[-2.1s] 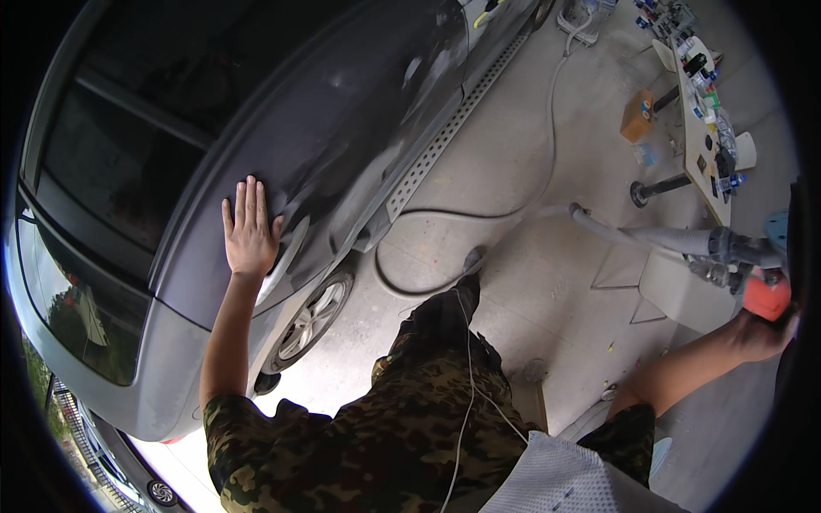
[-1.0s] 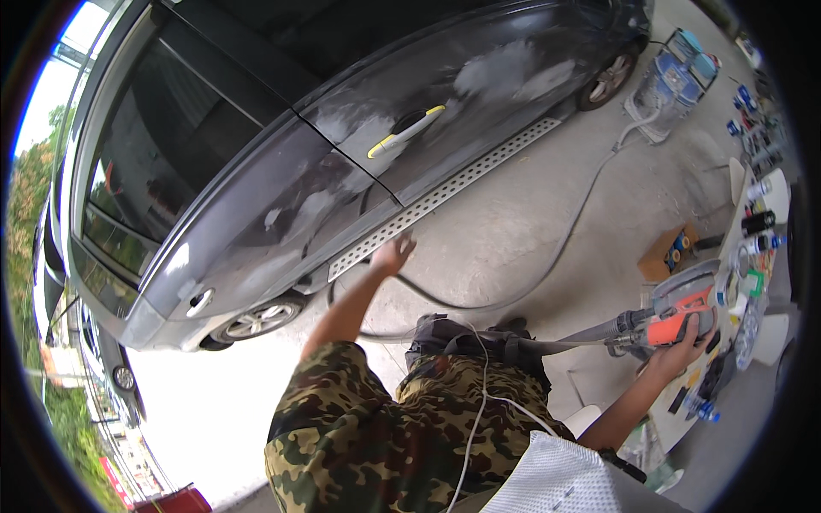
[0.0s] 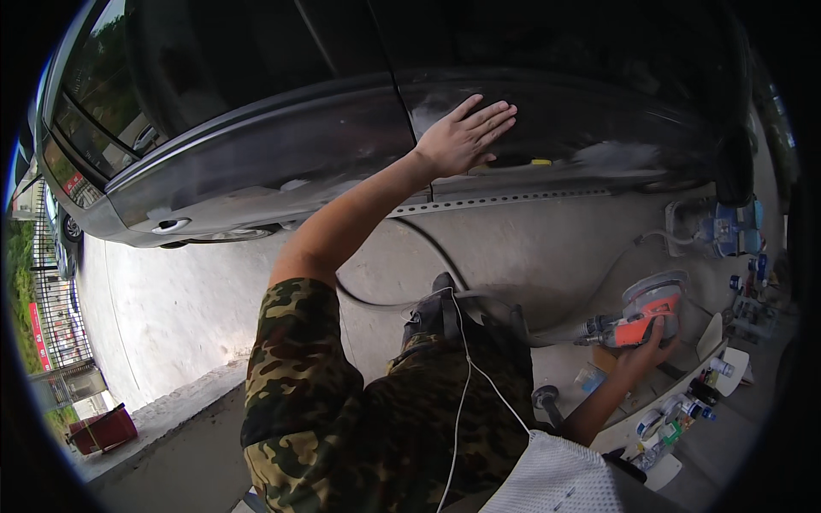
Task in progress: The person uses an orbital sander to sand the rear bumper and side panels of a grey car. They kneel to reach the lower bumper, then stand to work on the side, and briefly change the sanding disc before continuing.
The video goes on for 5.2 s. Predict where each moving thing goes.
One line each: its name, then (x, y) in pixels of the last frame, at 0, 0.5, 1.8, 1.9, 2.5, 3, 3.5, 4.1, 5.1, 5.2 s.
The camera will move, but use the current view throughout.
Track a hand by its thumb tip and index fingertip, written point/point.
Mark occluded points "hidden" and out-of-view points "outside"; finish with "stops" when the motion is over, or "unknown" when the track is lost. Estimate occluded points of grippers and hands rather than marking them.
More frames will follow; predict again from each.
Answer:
orange and grey orbital sander: (648, 315) (646, 287) (649, 280) (642, 274) (580, 255) (565, 255) (539, 244) (562, 251) (672, 312) (677, 319)
grey vacuum hose: (385, 305) (410, 289) (457, 308) (438, 309) (397, 305) (389, 312) (392, 314) (400, 309) (619, 292) (625, 293)
left hand: (491, 155)/(504, 113) (319, 268)/(307, 275) (501, 138)/(508, 102) (471, 138)/(477, 100) (305, 153)/(283, 122) (299, 158)/(257, 147) (416, 154)/(401, 113) (414, 160)/(377, 126) (478, 276)/(469, 274) (476, 282)/(467, 282)
right hand: (663, 320)/(674, 317) (652, 291)/(670, 288) (655, 283)/(667, 275) (646, 278)/(661, 268) (581, 265)/(606, 239) (566, 267)/(590, 238) (540, 260)/(560, 224) (560, 265)/(582, 239) (661, 320)/(678, 317) (670, 325)/(684, 324)

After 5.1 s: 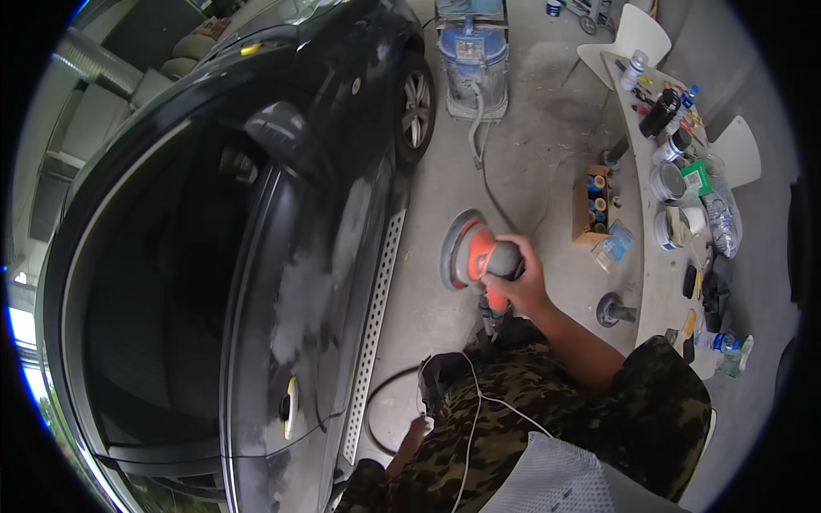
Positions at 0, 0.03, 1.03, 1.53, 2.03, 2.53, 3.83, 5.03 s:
orange and grey orbital sander: (482, 256) (499, 244) (505, 52) (462, 18) (441, 12) (445, 7) outside outside
grey vacuum hose: (372, 404) (376, 398) (495, 99) (432, 32) hidden hidden hidden hidden
blue sanding disc with grey backing: (446, 249) (462, 233) (478, 47) (442, 19) (421, 12) (428, 6) outside outside
left hand: (407, 401)/(407, 402) (416, 400)/(417, 402) (471, 34)/(495, 46) (432, 17)/(448, 28) (410, 13)/(432, 20) (417, 2)/(433, 15) outside outside
right hand: (483, 283)/(496, 242) (500, 263)/(515, 224) (511, 56)/(514, 40) (476, 20)/(466, 6) (452, 14)/outside (455, 11)/outside outside outside

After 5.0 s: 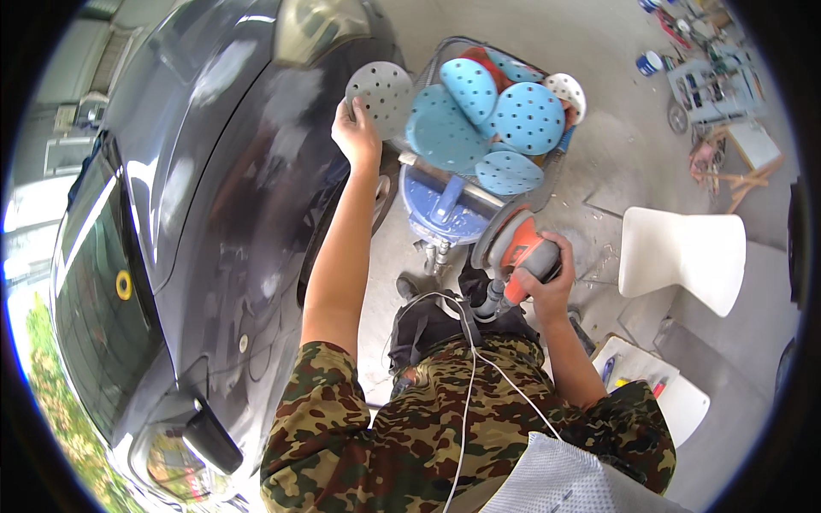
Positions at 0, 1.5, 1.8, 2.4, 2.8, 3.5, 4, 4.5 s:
orange and grey orbital sander: (522, 251) (411, 381) (409, 409) (402, 403) (399, 402) (394, 403) (383, 423) hidden
grey vacuum hose: hidden (371, 443) (380, 446) (380, 440) (376, 440) (371, 439) (366, 448) (331, 502)
blue sanding disc with grey backing: (380, 100) (314, 420) (351, 412) (349, 411) (345, 406) (363, 370) (349, 390) (296, 462)
left hand: (361, 98)/(362, 98) (347, 454)/(326, 426) (385, 448)/(372, 424) (371, 455)/(371, 423) (369, 447)/(369, 422) (369, 444)/(367, 417) (370, 446)/(357, 427) (313, 506)/(273, 475)
right hand: (518, 272)/(543, 236) (425, 380)/(381, 328) (443, 368)/(397, 337) (417, 329)/(373, 308) (408, 336)/(370, 310) (396, 347)/(366, 311) (367, 380)/(346, 332) (309, 489)/(279, 441)

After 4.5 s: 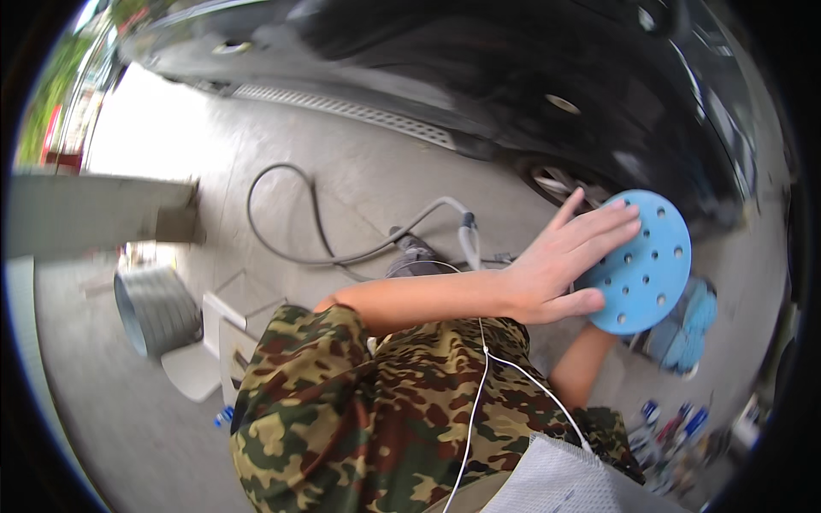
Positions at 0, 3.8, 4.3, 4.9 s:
grey vacuum hose: (353, 256) (73, 170) (112, 138) (131, 141)
left hand: (598, 311)/(629, 228) (72, 178)/(73, 175) (108, 146)/(108, 143) (127, 141)/(127, 136)

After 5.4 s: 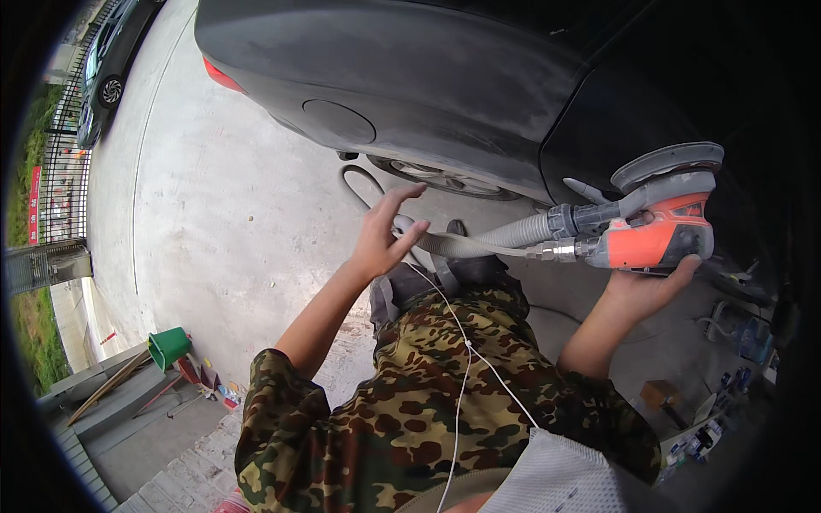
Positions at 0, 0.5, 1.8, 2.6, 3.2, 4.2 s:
orange and grey orbital sander: (658, 221) (551, 222) (519, 417) (480, 246) (504, 245) (455, 75)
grey vacuum hose: (443, 244) (309, 192) (399, 203) (401, 186) (405, 182) (319, 150)
left hand: (423, 225)/(417, 189) (466, 273)/(506, 209) (367, 269)/(385, 255) (415, 71)/(440, 18) (478, 89)/(506, 35) unknown
right hand: (694, 258)/(684, 221) (480, 276)/(582, 263) (512, 418)/(537, 443) (461, 256)/(512, 255) (487, 258)/(537, 249) (436, 89)/(503, 74)

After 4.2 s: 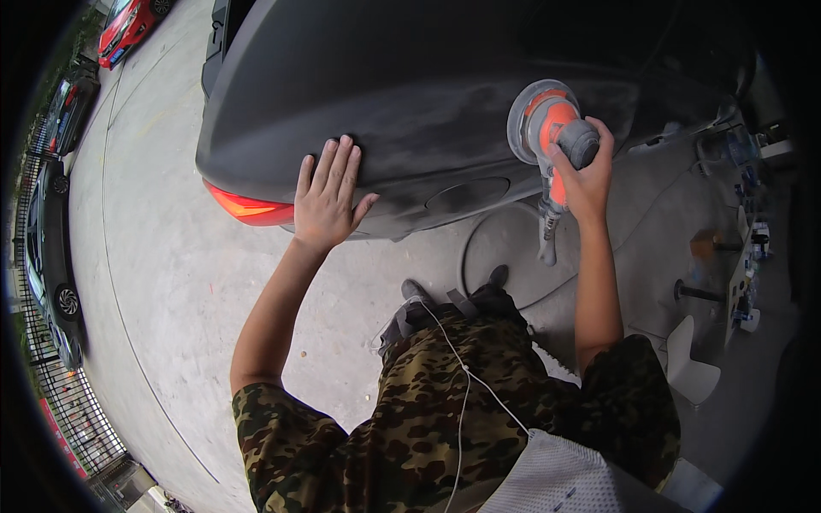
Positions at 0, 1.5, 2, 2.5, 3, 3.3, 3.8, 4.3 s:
orange and grey orbital sander: (554, 131) (476, 133) (514, 142) (500, 146) (513, 148) (566, 146) (554, 133) (543, 138)
grey vacuum hose: (466, 244) (464, 250) (461, 245) (484, 244) (490, 241) (490, 235) (502, 229) (503, 233)
right hand: (550, 148)/(585, 118) (465, 168)/(503, 119) (508, 172)/(546, 133) (487, 182)/(529, 143) (500, 180)/(541, 145) (560, 156)/(593, 141) (545, 149)/(583, 128) (533, 156)/(573, 136)

